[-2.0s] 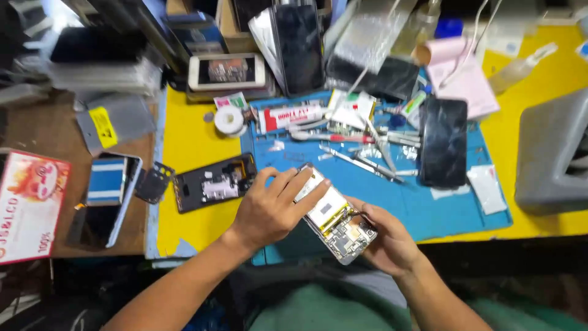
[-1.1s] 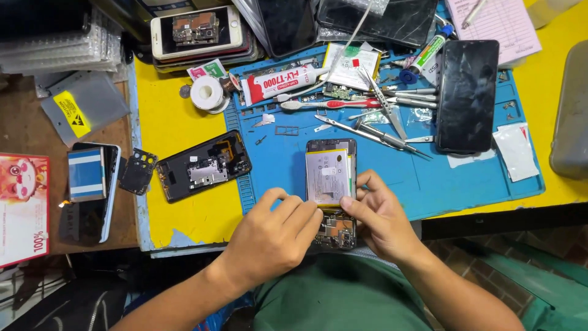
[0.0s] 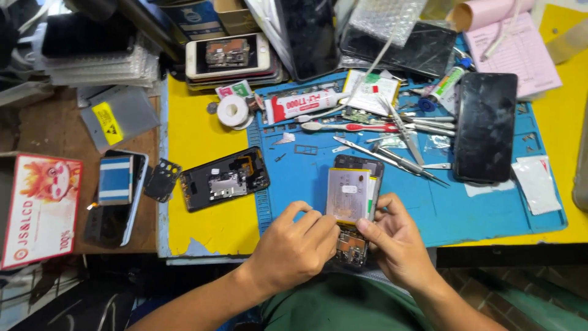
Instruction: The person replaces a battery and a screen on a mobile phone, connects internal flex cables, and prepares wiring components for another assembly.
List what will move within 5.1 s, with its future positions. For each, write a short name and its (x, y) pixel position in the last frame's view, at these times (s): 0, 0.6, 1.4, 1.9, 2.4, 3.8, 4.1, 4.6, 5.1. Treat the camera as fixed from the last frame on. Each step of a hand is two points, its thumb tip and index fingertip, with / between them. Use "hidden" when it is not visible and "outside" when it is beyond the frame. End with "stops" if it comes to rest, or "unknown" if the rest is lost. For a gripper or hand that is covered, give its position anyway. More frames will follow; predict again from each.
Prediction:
opened smartphone with exposed circuit board: (353, 213) (355, 218) (351, 225) (358, 208) (370, 212) (355, 142) (356, 145) (357, 150) (358, 152)
gray phone battery with flex connector: (349, 195) (350, 199) (337, 207) (171, 128) (177, 123) stops
left hand: (339, 225)/(325, 237) (335, 237)/(320, 246) (336, 239)/(336, 190) (190, 136)/(147, 109) (353, 203)/(359, 168) (349, 145)/(350, 133) (341, 139)/(356, 135) (336, 145)/(353, 145) (337, 148)/(354, 140)
right hand: (362, 222)/(372, 216) (367, 226)/(373, 214) (370, 224)/(366, 211) (377, 205)/(373, 201) (375, 177)/(359, 183) (374, 137)/(384, 126) (374, 141)/(380, 137) (374, 140)/(380, 137) (379, 141)/(382, 137)

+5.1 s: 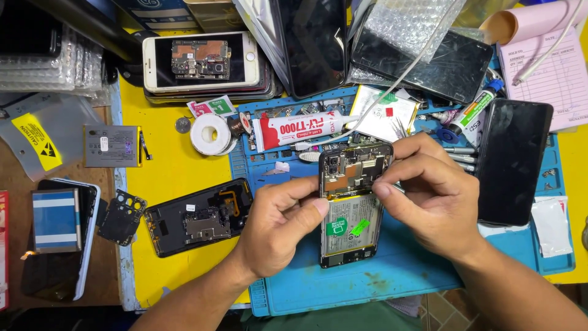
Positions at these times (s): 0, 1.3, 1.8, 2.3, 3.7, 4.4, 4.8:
opened smartphone with exposed circuit board: (353, 202) (368, 226) (369, 228) (365, 230) (356, 214) (363, 206) (364, 206)
left hand: (327, 203)/(348, 187) (353, 228)/(366, 207) (353, 234)/(362, 217) (352, 229)/(366, 204) (342, 211)/(351, 193) (347, 220)/(345, 209) (349, 220)/(348, 214)
right hand: (378, 186)/(382, 181) (467, 165)/(414, 169) (466, 159)/(409, 168) (447, 157)/(408, 162) (415, 179)/(381, 164) (377, 220)/(373, 195) (377, 213)/(373, 196)

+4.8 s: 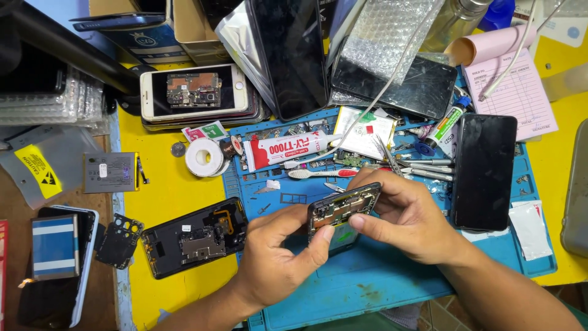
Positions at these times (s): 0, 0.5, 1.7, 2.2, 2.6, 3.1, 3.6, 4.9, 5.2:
opened smartphone with exposed circuit board: (342, 215) (339, 221) (334, 231) (333, 238) (331, 229) (330, 229) (329, 228) (219, 113) (215, 112)
left hand: (328, 229)/(328, 223) (330, 229)/(333, 222) (314, 216)/(322, 230) (309, 213)/(286, 247) (308, 213)/(280, 246) (309, 217)/(291, 246) (309, 216)/(305, 240) (232, 133)/(241, 123) (227, 124)/(234, 118)
right hand: (354, 221)/(350, 205) (352, 219)/(345, 193) (356, 201)/(335, 194) (375, 184)/(342, 190) (349, 214)/(330, 208) (355, 209)/(332, 203) (359, 201)/(341, 195) (319, 157)/(306, 150) (303, 142)/(306, 143)

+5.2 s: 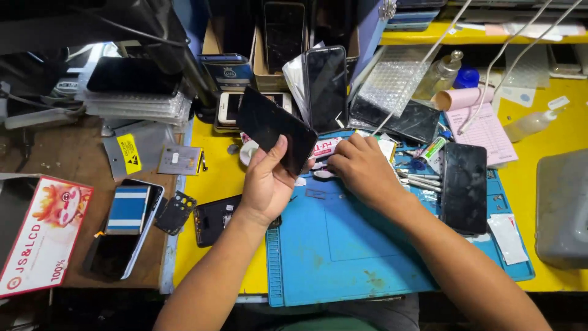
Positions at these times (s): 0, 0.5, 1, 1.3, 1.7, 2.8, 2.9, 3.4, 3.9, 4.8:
opened smartphone with exposed circuit board: (277, 129) (276, 134) (285, 131) (286, 132) (289, 127) (288, 151) (288, 156) stops
white charging cable: (484, 87) (502, 60) (501, 90) (495, 85) (516, 83) (497, 87) (496, 85) (500, 76) (493, 85) (495, 85)
left hand: (283, 138)/(288, 135) (284, 143)/(291, 130) (291, 137)/(304, 140) (294, 136)/(304, 134) (299, 132)/(309, 126) (319, 165)/(322, 160) (319, 168)/(323, 163) (318, 167)/(323, 166) (316, 166)/(323, 171) (318, 168)/(316, 185)
right hand: (331, 164)/(333, 164) (469, 119)/(455, 114) (406, 133)/(403, 115) (344, 157)/(339, 150) (348, 161)/(341, 150) (348, 173)/(345, 160) (348, 175)/(344, 160) (345, 173)/(342, 163) (343, 177)/(344, 165) (343, 179)/(346, 168)

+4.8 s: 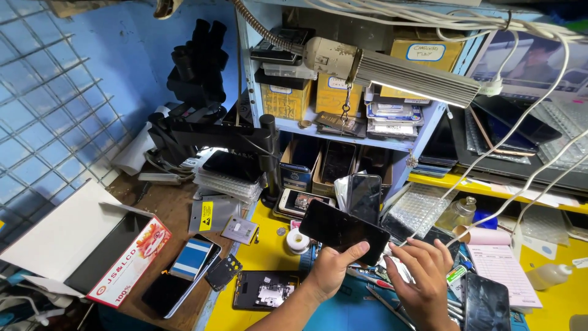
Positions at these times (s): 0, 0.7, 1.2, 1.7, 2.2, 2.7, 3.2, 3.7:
white charging cable: (507, 200) (504, 208) (505, 208) (503, 209) (505, 207) (506, 213) (499, 217) (497, 223)
left hand: (367, 245)/(364, 259) (369, 247)/(374, 251) (370, 250)/(376, 249) (369, 250)/(376, 249) stops

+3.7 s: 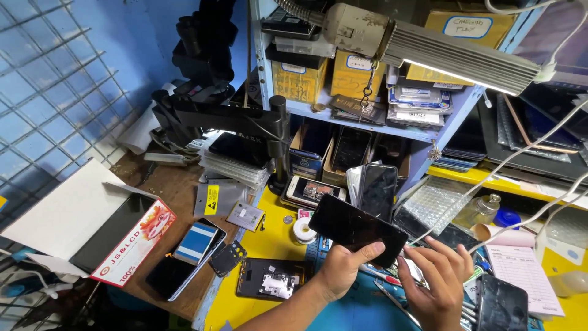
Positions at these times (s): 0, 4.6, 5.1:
white charging cable: (528, 222) (558, 210) (558, 210)
left hand: (384, 245)/(389, 246) (374, 238)/(375, 247) (374, 241)/(378, 243)

